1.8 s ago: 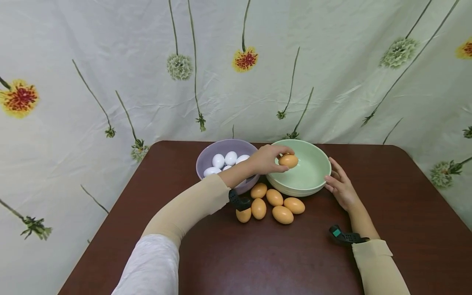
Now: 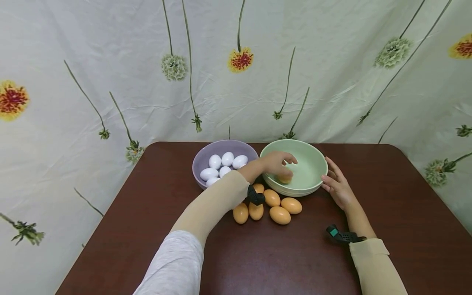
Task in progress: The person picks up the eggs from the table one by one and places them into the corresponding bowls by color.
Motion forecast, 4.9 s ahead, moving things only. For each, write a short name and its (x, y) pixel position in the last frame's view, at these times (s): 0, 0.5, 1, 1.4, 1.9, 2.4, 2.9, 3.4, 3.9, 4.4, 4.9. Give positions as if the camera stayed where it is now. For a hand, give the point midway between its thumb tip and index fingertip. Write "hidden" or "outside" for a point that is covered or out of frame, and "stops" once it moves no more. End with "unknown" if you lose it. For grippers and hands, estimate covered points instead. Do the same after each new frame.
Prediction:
brown egg: (285, 177) (275, 173) stops
brown egg: (240, 213) (240, 213) (240, 213) (240, 213) (240, 213) (240, 213) (240, 213) (240, 213) (240, 212) (240, 211) (243, 202)
left hand: (285, 169) (279, 166) (274, 174) (265, 183) (248, 196) (232, 209) (233, 211) (234, 212) (234, 212) (234, 211) (236, 203)

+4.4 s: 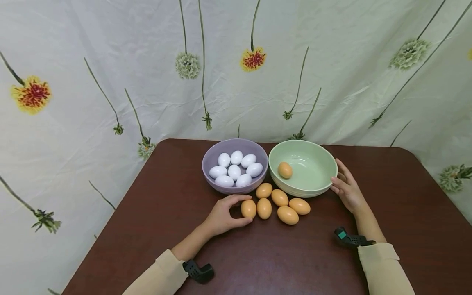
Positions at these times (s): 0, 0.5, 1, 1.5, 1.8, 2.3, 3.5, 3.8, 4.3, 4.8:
brown egg: (249, 209) (252, 201) (261, 192) (273, 182) (278, 178) (287, 173) (306, 175) (304, 178) stops
left hand: (242, 209) (245, 201) (254, 193) (265, 182) (271, 178) (280, 173) (299, 174) (299, 179) (297, 181) (296, 182)

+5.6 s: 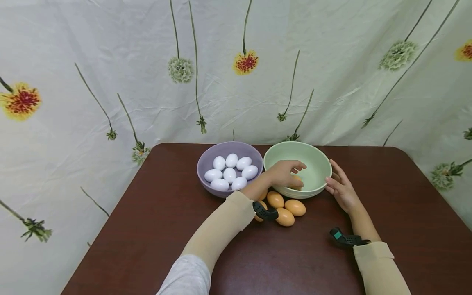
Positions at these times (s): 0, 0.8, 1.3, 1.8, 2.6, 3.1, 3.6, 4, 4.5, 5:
brown egg: (260, 211) (260, 211) (260, 211) (260, 211) (260, 211) (260, 213) (259, 213) (261, 210) (267, 194) (276, 186)
left hand: (295, 176) (286, 174) (276, 184) (265, 197) (254, 209) (255, 213) (254, 214) (255, 210) (262, 196) (270, 186)

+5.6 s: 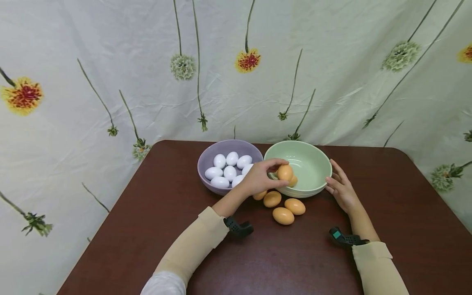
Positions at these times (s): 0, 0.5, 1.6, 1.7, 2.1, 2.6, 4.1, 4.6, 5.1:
brown egg: (285, 173) (291, 166) (300, 172) (299, 172) (298, 175) (296, 178) stops
left hand: (279, 174) (286, 166) (295, 172) (295, 173) (293, 177) (291, 179) (286, 181) (284, 196) (281, 211)

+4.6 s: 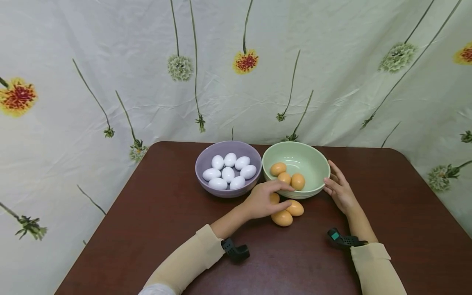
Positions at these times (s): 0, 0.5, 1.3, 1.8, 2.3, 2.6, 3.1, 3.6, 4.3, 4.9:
brown egg: (282, 218) (282, 218) (280, 225) (280, 226) (280, 225) (280, 225) (284, 216) (288, 198) (291, 181) (295, 177)
left hand: (283, 198) (280, 213) (277, 226) (276, 228) (275, 227) (275, 227) (280, 218) (283, 200) (286, 183) (292, 178)

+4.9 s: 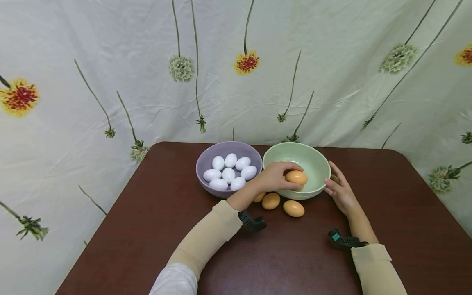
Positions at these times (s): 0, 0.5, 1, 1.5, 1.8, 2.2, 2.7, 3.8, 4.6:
left hand: (292, 179) (293, 181) (292, 183) (291, 184) (290, 185) (288, 186) (290, 184) (287, 181) (291, 201)

